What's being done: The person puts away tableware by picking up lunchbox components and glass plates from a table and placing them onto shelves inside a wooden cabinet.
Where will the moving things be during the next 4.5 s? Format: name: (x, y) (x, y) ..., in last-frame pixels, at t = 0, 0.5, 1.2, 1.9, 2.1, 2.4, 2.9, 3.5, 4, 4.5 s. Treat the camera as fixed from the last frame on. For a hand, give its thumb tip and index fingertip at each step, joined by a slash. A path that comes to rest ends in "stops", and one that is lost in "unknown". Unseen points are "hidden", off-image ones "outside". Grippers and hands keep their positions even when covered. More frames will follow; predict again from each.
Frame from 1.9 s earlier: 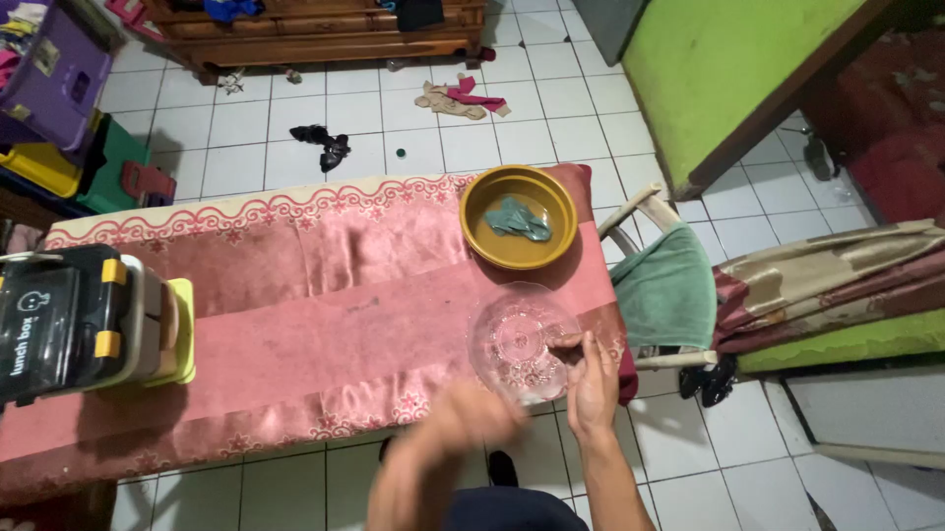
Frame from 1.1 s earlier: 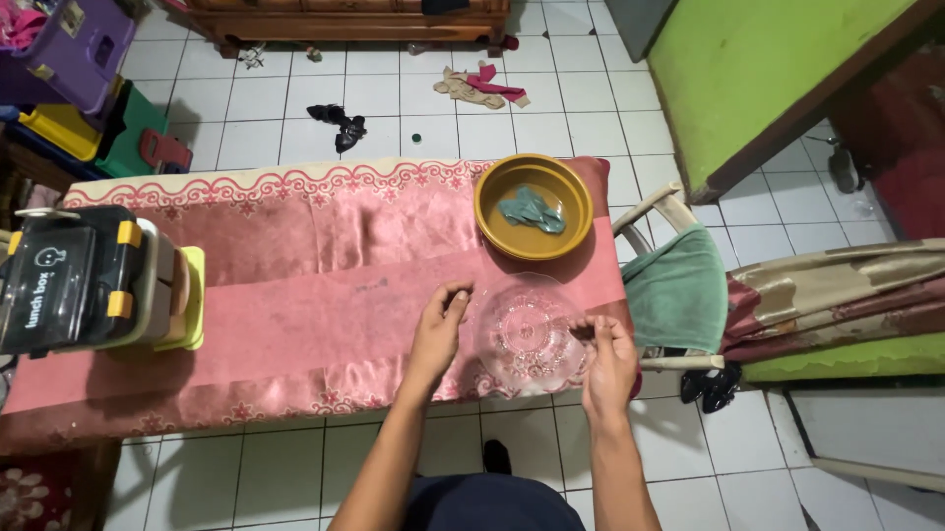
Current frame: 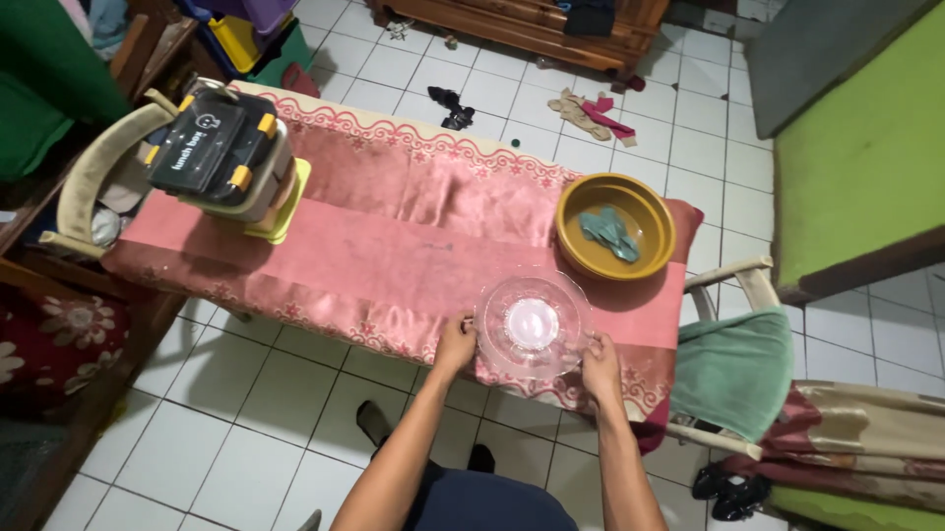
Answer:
clear glass plate: (532, 324) (472, 243) (477, 207) (419, 181) stops
clear flat lid printed 'lunch box': (196, 145) (196, 145) (196, 145) (196, 145) (188, 146) (168, 146) outside outside outside outside
left hand: (471, 326)/(475, 315) (382, 282)/(379, 266) (288, 251)/(297, 243) (210, 201)/(144, 160) (207, 198)/(149, 163) (183, 193)/(122, 159) outside outside outside outside
right hand: (584, 349)/(586, 332) (513, 282)/(518, 269) (474, 250)/(471, 255) (277, 183)/(274, 190) (273, 180)/(269, 187) (269, 170)/(265, 178) (120, 144)/(117, 143) outside outside outside

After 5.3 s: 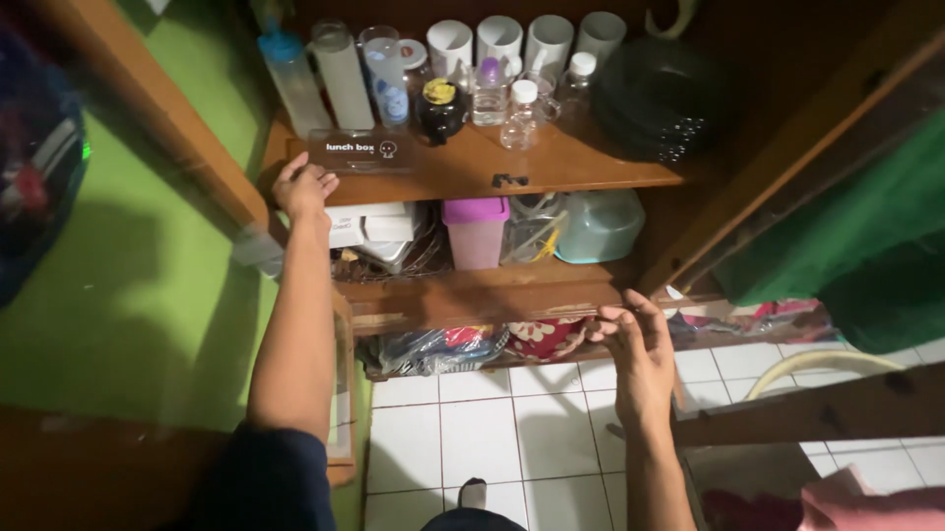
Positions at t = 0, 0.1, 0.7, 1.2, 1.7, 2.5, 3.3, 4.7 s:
clear flat lid printed 'lunch box': (359, 150) (367, 153) (642, 318) outside outside outside stops
left hand: (316, 170)/(306, 155) (320, 172)/(313, 155) (568, 280)/(579, 251) outside outside outside outside outside
right hand: (629, 314)/(628, 294) (623, 312)/(622, 292) (709, 380)/(702, 343) outside outside outside outside outside

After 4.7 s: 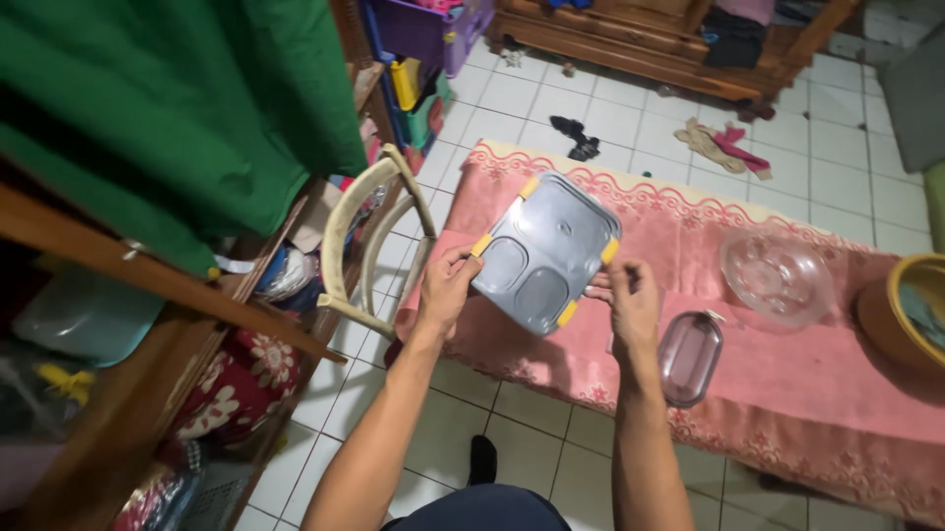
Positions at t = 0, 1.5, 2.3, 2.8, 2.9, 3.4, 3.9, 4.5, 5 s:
dark lunch box with yellow clips: (545, 252) outside outside outside stops
teal lunch box with white lid: (515, 287) (515, 287) (515, 287) (515, 287) (515, 287) (515, 287) (515, 287) (533, 259) (513, 256)
left hand: (479, 261)/(482, 248) outside outside outside outside outside (237, 380)/(255, 375) (492, 307)/(479, 293) (477, 302)/(451, 282)
right hand: (616, 263)/(612, 260) outside outside outside outside outside (460, 373)/(438, 368) (565, 313)/(566, 307) (526, 330)/(532, 322)

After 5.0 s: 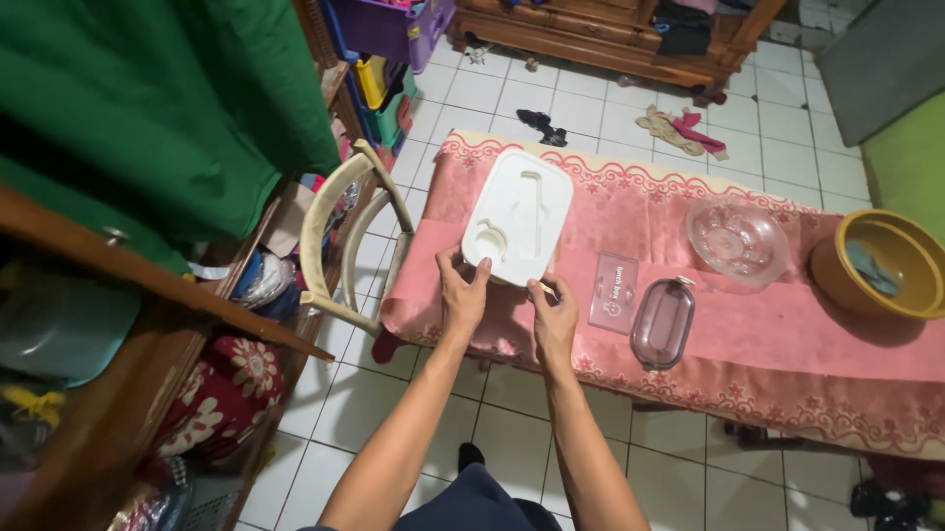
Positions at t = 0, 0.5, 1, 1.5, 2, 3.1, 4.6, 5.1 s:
teal lunch box with white lid: (517, 217) (418, 318) (103, 476) outside outside outside hidden hidden
left hand: (487, 262)/(461, 247) (334, 353)/(302, 316) outside/(55, 520) outside outside outside (351, 333)/(358, 326) (499, 284)/(485, 273)
right hand: (532, 283)/(536, 277) (520, 285)/(507, 259) (246, 418)/(253, 356) outside outside outside (517, 293)/(504, 287) (554, 272)/(558, 273)

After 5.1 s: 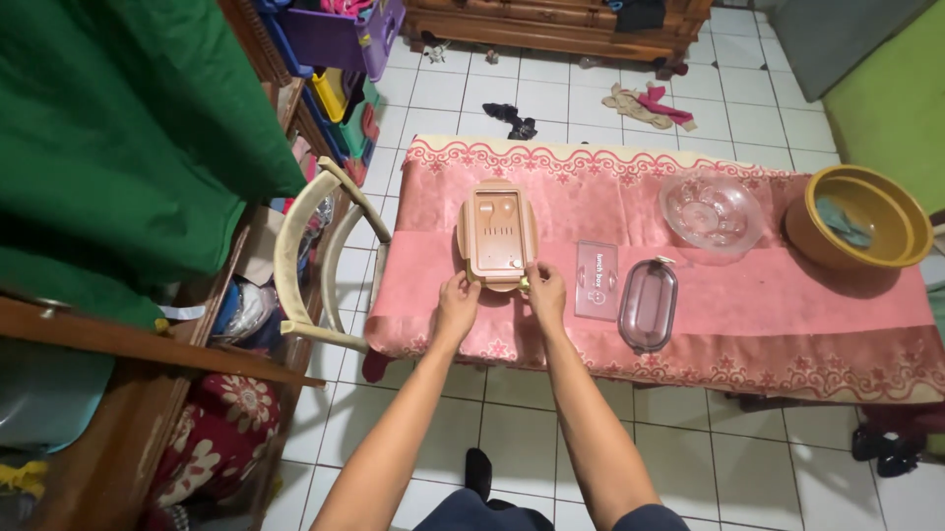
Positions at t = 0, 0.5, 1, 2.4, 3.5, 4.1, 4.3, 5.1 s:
cream lunch box with brown lid: (498, 235) (496, 238) (462, 254) outside hidden hidden hidden hidden
left hand: (477, 283)/(463, 273) (486, 273)/(464, 266) (415, 285)/(403, 271) outside unknown
right hand: (530, 264)/(534, 264) (522, 274)/(523, 273) (537, 254)/(530, 256) outside outside outside outside (214, 460)/(208, 440)

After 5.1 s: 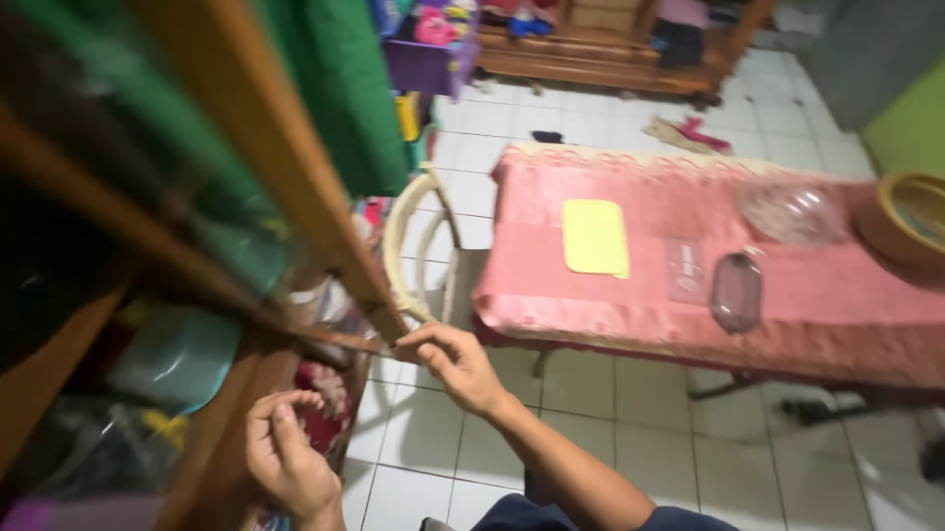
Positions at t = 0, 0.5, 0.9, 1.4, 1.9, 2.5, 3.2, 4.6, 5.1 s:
yellow-green rectangular lid: (595, 237) (595, 237) (595, 237) (596, 236) (592, 246) (578, 279) (588, 271) outside outside
left hand: (285, 407)/(297, 397) (493, 309)/(498, 303) (538, 313)/(534, 307) (568, 332)/(560, 324) (563, 327)/(554, 319) (560, 322)/(563, 328) (544, 303)/(540, 298) outside unknown
right hand: (420, 348)/(402, 343) (608, 284)/(609, 277) (603, 297)/(610, 279) (605, 286)/(611, 268) (605, 286)/(610, 280) (576, 339)/(577, 317) (633, 283)/(634, 270) outside outside

